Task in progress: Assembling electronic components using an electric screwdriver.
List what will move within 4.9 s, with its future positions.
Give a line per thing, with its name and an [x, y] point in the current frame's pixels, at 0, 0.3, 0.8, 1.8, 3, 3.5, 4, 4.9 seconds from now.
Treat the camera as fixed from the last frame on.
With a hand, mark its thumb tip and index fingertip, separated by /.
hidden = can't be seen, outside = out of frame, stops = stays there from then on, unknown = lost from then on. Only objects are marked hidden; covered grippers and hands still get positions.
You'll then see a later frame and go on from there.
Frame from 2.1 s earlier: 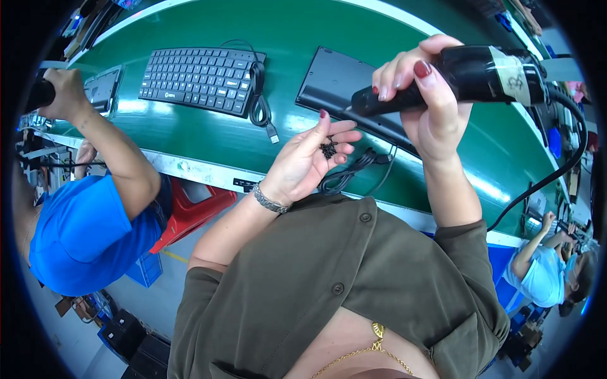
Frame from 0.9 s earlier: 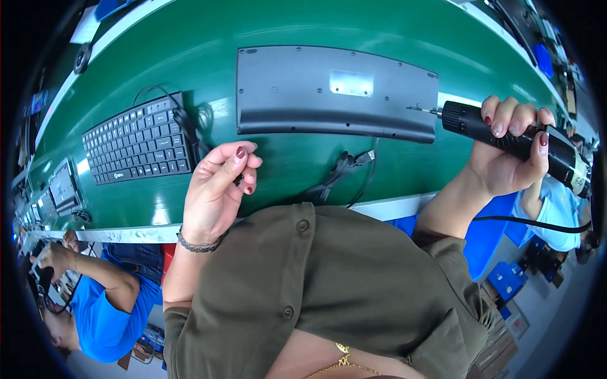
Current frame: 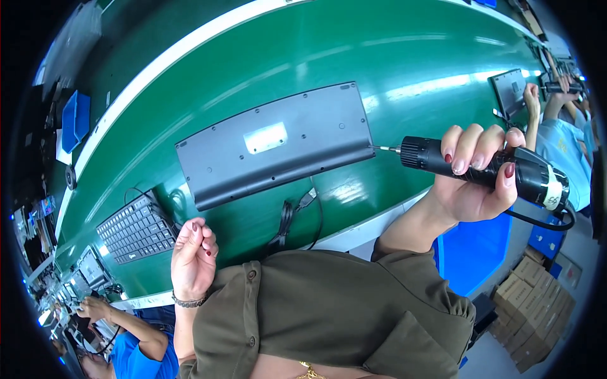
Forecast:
black corded electric screwdriver: [486, 168] [501, 166] [510, 316] [90, 261] [105, 250] [123, 293] [141, 325] [142, 337]
handful of small black screws: hidden hidden [208, 276] [207, 298] [204, 293] [200, 284] hidden hidden
left hand: [194, 231]/[200, 221] [236, 243]/[242, 231] [197, 270]/[197, 253] [197, 293]/[194, 283] [194, 287]/[191, 276] [187, 278]/[186, 268] unknown
right hand: [511, 175]/[520, 133] [521, 166]/[529, 139] unknown

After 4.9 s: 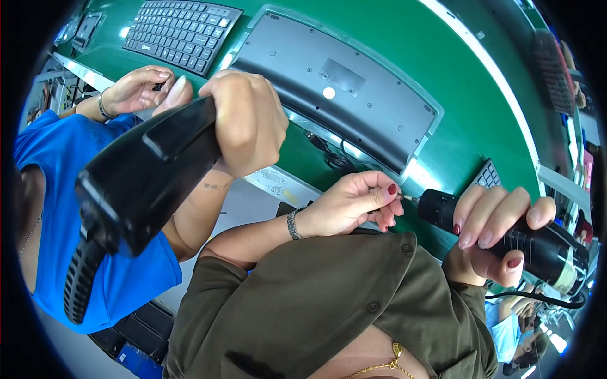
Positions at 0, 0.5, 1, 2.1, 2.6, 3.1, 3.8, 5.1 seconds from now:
black corded electric screwdriver: [503, 232] [480, 261] [485, 246] [481, 89] [470, 84] [481, 135] [448, 170] [426, 75]
handful of small black screws: hidden hidden hidden [297, 168] hidden hidden hidden [259, 124]
left hand: [392, 193]/[398, 197] [380, 206]/[382, 212] [380, 199]/[382, 208] [311, 141]/[325, 140] [322, 143]/[335, 143] [322, 137]/[330, 143] [306, 143]/[314, 148] [284, 97]/[297, 115]
right hand: [512, 272]/[541, 217] [469, 322]/[514, 284] [486, 328]/[532, 286] [427, 68]/[451, 37] [428, 68]/[443, 43] [502, 176]/[525, 110] [457, 265]/[525, 151] [399, 63]/[412, 18]

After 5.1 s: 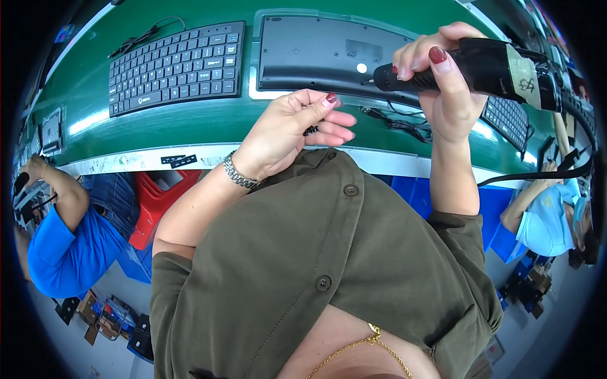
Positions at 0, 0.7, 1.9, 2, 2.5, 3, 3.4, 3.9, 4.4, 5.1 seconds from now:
black corded electric screwdriver: [465, 69] [439, 50] [445, 44] [444, 34] [431, 20] [416, 9] outside outside outside outside
handful of small black screws: [311, 130] [296, 111] [286, 91] [286, 84] [246, 72] [236, 61] [234, 69] [218, 75] [193, 74] [162, 79]
left hand: [326, 99]/[338, 108] [322, 88]/[331, 94] [309, 61]/[324, 75] [307, 56]/[324, 71] [258, 49]/[279, 49] [252, 39]/[268, 37] [250, 44]/[265, 49] [237, 51]/[254, 59] [200, 50]/[219, 55] [172, 57]/[188, 61]
right hand: [440, 59]/[442, 22] [388, 46]/[397, 15] [451, 33]/outside [443, 25]/outside [389, 1]/outside outside outside outside outside outside

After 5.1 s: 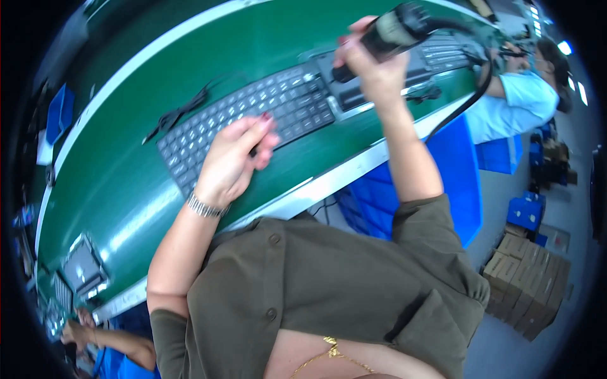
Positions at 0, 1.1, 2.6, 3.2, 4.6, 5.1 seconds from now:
black corded electric screwdriver: [381, 43] [400, 79] [365, 104] [358, 19] [280, 119] [282, 98]
handful of small black screws: [254, 151] [232, 179] [245, 179] [222, 184] [211, 176] [220, 182]
black keyboard with round sticker on its back: [372, 74] [327, 86] [329, 111] stops
left hand: [263, 124]/[273, 126] [241, 159]/[250, 149] [250, 151]/[264, 152] [227, 162]/[242, 153] [215, 151]/[229, 146] [224, 160]/[239, 159]
right hand: [349, 45]/[353, 26] [380, 84]/[397, 87] [399, 65]/[335, 12] [320, 6]/outside [307, 61]/[246, 32] [292, 48]/[262, 28]

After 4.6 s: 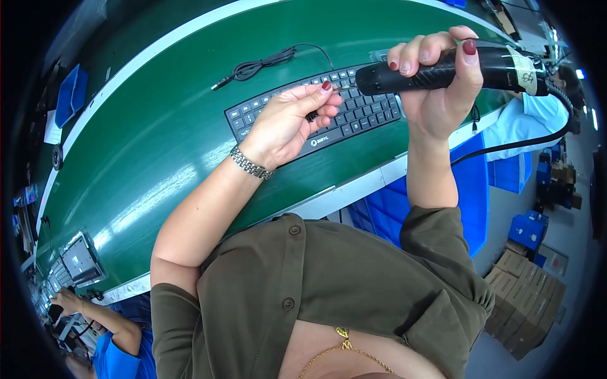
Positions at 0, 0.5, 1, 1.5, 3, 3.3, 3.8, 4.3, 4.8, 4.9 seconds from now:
black corded electric screwdriver: [451, 70] [444, 61] [465, 47] [451, 29] [224, 99] [101, 236] [92, 274] [87, 234] [91, 202] [90, 204]
handful of small black screws: [312, 115] [318, 122] [308, 114] [270, 118] [177, 226] [158, 247] [161, 255] [160, 264] [156, 272] [156, 272]
left hand: [325, 92]/[335, 93] [330, 102]/[339, 106] [327, 94]/[337, 97] [275, 98]/[288, 96] [174, 209]/[183, 200] [145, 235]/[151, 224] [144, 243]/[153, 234] [146, 254]/[155, 243] [144, 258]/[151, 250] [145, 260]/[151, 251]
right hand: [470, 51]/[453, 26] [459, 41]/[443, 23] [456, 23]/[450, 14] [439, 13]/[440, 15] [207, 84]/[209, 63] [87, 232]/[72, 214] [87, 271]/[72, 260] [80, 235]/[69, 222] [86, 213]/[82, 195] [87, 214]/[82, 197]

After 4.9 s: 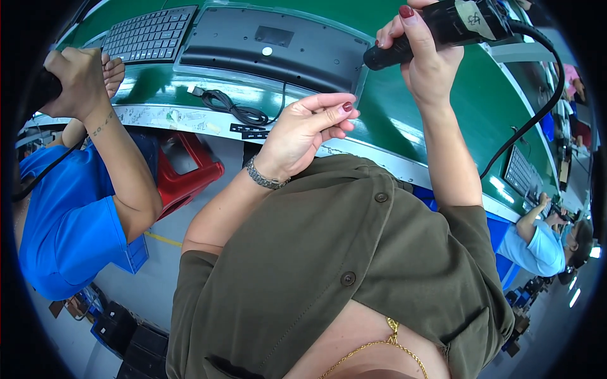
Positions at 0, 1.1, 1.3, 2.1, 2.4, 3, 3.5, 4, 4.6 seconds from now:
black corded electric screwdriver: [436, 30] [462, 64] [455, 59] [405, 10] [402, 8] [384, 9] outside outside outside
handful of small black screws: [324, 128] [309, 113] [304, 113] hidden hidden [269, 93] [249, 92] [226, 96] [216, 87]
left hand: [338, 106]/[349, 107] [318, 87]/[332, 92] [313, 87]/[328, 92] [290, 85]/[306, 77] [279, 71]/[295, 62] [281, 71]/[296, 73] [261, 66]/[280, 67] [237, 74]/[252, 76] [226, 66]/[242, 64]
right hand: [400, 15]/[407, 4] [472, 37]/outside [453, 23]/outside [359, 0]/outside [350, 1]/outside outside outside outside outside

